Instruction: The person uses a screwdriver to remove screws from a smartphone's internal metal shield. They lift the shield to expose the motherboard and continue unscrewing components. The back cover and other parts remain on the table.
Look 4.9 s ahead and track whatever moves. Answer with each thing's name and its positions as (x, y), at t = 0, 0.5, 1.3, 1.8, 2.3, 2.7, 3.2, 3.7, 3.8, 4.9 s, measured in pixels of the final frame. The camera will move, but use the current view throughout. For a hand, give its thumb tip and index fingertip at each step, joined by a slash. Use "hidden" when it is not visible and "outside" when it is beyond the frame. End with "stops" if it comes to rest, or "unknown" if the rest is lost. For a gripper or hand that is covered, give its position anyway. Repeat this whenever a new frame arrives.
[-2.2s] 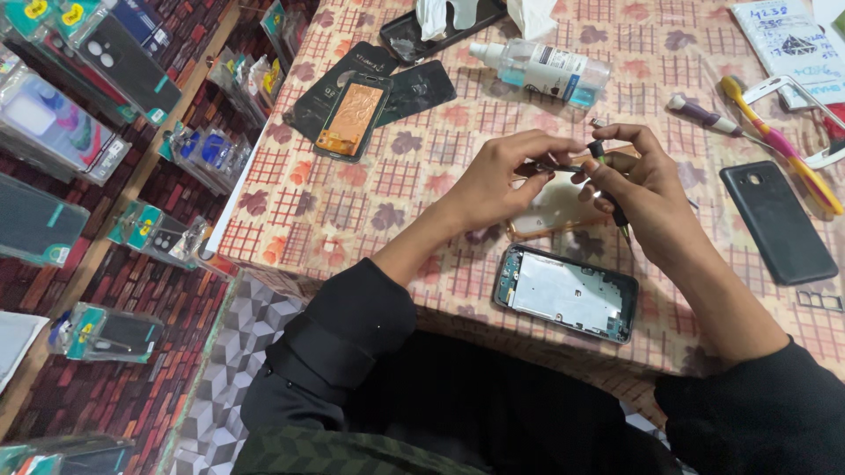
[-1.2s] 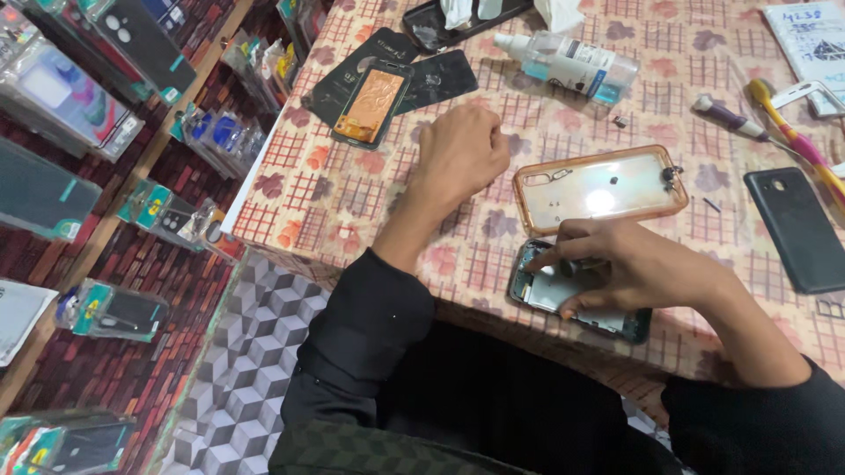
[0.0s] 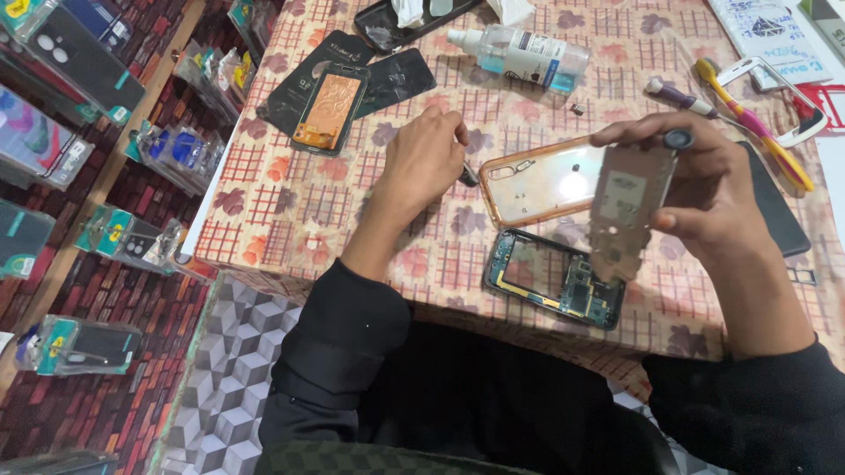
black and yellow screwdriver: (679, 142) (625, 206) (643, 217) (608, 253) (598, 261) (599, 267) (605, 264) (628, 256) (629, 258) (650, 178)
silver metal shield plate: (627, 208) (598, 231) (647, 224) (650, 208) stops
small black phone component: (467, 174) (467, 139) (448, 158) (451, 166) (453, 169) (449, 168) (452, 168) (456, 169) (456, 169) (482, 172)
left hand: (456, 141)/(458, 138) (443, 141)/(450, 127) (430, 170)/(438, 154) (434, 176)/(440, 162) (437, 178)/(442, 165) (434, 180)/(440, 166) (436, 180)/(441, 164) (439, 183)/(443, 167) (441, 182)/(444, 167) (455, 178)/(466, 165)
right hand: (645, 223)/(633, 150) (601, 272)/(575, 211) (613, 257)/(610, 231) (591, 281)/(595, 263) (588, 287)/(577, 253) (591, 292)/(590, 270) (599, 296)/(593, 266) (609, 289)/(616, 271) (609, 290)/(618, 273) (604, 189)/(613, 178)

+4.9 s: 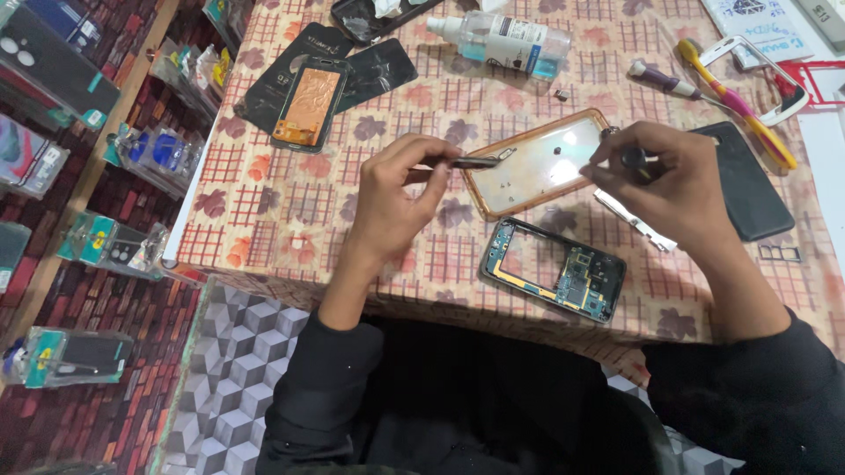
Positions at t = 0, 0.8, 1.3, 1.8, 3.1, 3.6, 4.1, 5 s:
black and yellow screwdriver: (636, 162) (570, 244) (580, 247) (568, 263) (584, 242) (621, 242) (625, 253) (577, 250)
opened smartphone chassis: (552, 270) (552, 270) (562, 271) (572, 278) stops
small black phone component: (469, 162) (514, 241) (513, 242) (518, 244) (534, 238) (541, 234) (542, 229) (525, 239)
left hand: (442, 170)/(453, 156) (514, 260)/(517, 247) (522, 281)/(530, 213) (527, 287)/(534, 216) (526, 250)/(526, 225) (521, 245)/(523, 226) (515, 234)/(520, 216) (513, 237)/(526, 211)
right hand: (591, 175)/(600, 164) (550, 258)/(528, 237) (562, 252)/(538, 232) (561, 255)/(546, 244) (570, 248)/(548, 221) (585, 246)/(569, 228) (562, 248)/(570, 240) (574, 257)/(550, 236)

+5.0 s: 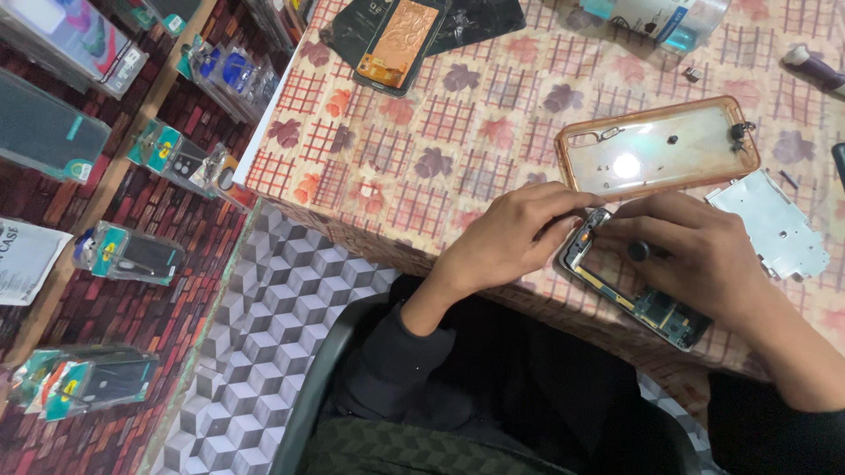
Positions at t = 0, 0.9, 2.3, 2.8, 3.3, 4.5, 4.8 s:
black and yellow screwdriver: (642, 251) (708, 191) (810, 185) (768, 211) (678, 208) (660, 228) (665, 223)
silver metal shield plate: (771, 226) (736, 210) (761, 218) (695, 255) (649, 259) (622, 259) (622, 259)
opened smartphone chassis: (634, 280) (630, 288) (632, 255) (629, 259) (643, 261) (630, 262) (629, 262)
small black phone component: (588, 228) (566, 243) (574, 215) (582, 217) (586, 218) (580, 223) (575, 226)
left hand: (576, 224)/(598, 198) (576, 264)/(595, 220) (577, 230)/(590, 198) (576, 234)/(592, 202) (574, 237)/(595, 208) (579, 244)/(592, 215) (589, 270)/(595, 207)
right hand: (635, 257)/(615, 230) (713, 204)/(708, 183) (737, 231)/(788, 175) (695, 214)/(694, 203) (656, 224)/(650, 201) (621, 223)/(633, 209) (624, 230)/(631, 208)

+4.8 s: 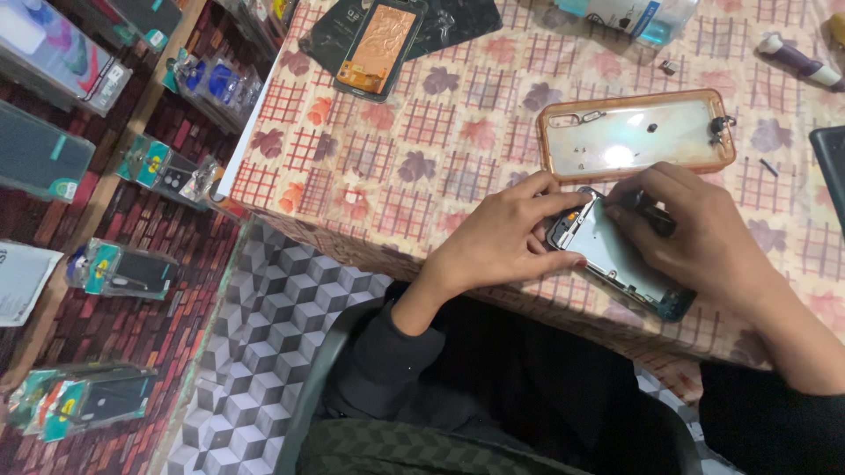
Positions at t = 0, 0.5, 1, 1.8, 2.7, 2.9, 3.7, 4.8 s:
black and yellow screwdriver: (655, 215) (645, 208) (640, 207) (703, 174) (741, 128) (738, 130) (740, 133) (740, 121)
silver metal shield plate: (613, 253) (622, 247) (622, 245) (637, 255) stops
opened smartphone chassis: (621, 256) (624, 255) (625, 256) (639, 255) stops
small black phone component: (565, 222) (575, 215) (576, 214) (580, 206) stops
left hand: (581, 266)/(584, 203) (573, 234)/(587, 201) (567, 229)/(589, 203) (578, 244)/(594, 229) (584, 246)/(595, 229) (585, 247)/(595, 228) (585, 248)/(593, 228) (584, 248)/(584, 235)
right hand: (615, 223)/(620, 202) (610, 280)/(628, 197) (611, 279)/(620, 196) (693, 204)/(726, 131) (715, 148)/(747, 132) (703, 144)/(747, 115) (712, 153)/(740, 125) (716, 141)/(756, 121)

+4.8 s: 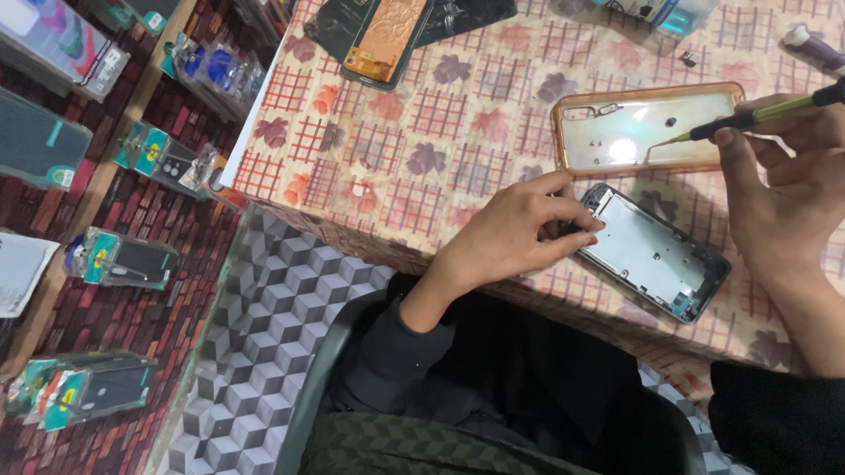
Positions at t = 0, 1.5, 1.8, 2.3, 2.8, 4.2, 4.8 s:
black and yellow screwdriver: (755, 116) (709, 160) (708, 164) (705, 166) (700, 162) (694, 169) (688, 175)
small black phone component: (593, 201) (583, 213) stops
left hand: (591, 243)/(591, 230) (587, 241)/(586, 208) (589, 242)/(584, 200) stops
right hand: (729, 136)/(772, 116) (686, 179)/(799, 125) (683, 182)/(790, 127) (680, 181)/(788, 126) (678, 180)/(779, 126) (672, 191)/(768, 128) (665, 195)/(763, 137)

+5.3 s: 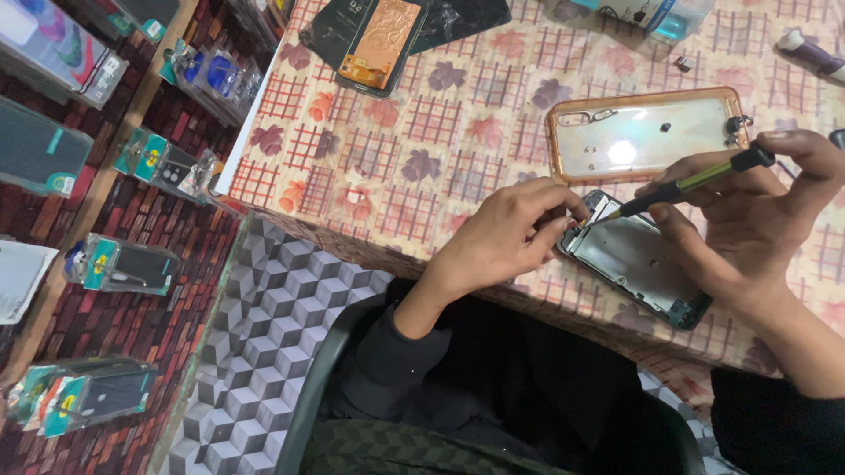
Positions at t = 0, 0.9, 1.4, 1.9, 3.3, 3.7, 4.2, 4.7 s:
black and yellow screwdriver: (681, 186) (696, 184) (683, 194) (674, 207) (667, 194) (654, 187) (637, 172) (616, 163)
opened smartphone chassis: (634, 260) (625, 254) (622, 253) (620, 253) (615, 252) (616, 251) (621, 252) (630, 253)
left hand: (568, 228)/(579, 211) (562, 213)/(561, 203) (553, 211)/(562, 195) (557, 207)/(562, 194) (558, 200)/(576, 189) (548, 205)/(572, 198) (547, 206)/(568, 186) (565, 235)/(563, 209)
right hand: (664, 208)/(761, 143) (665, 198)/(781, 149) (655, 208)/(774, 172) (647, 220)/(745, 199) (639, 214)/(734, 191) (625, 206)/(710, 178) (612, 202)/(682, 154) (622, 190)/(670, 146)

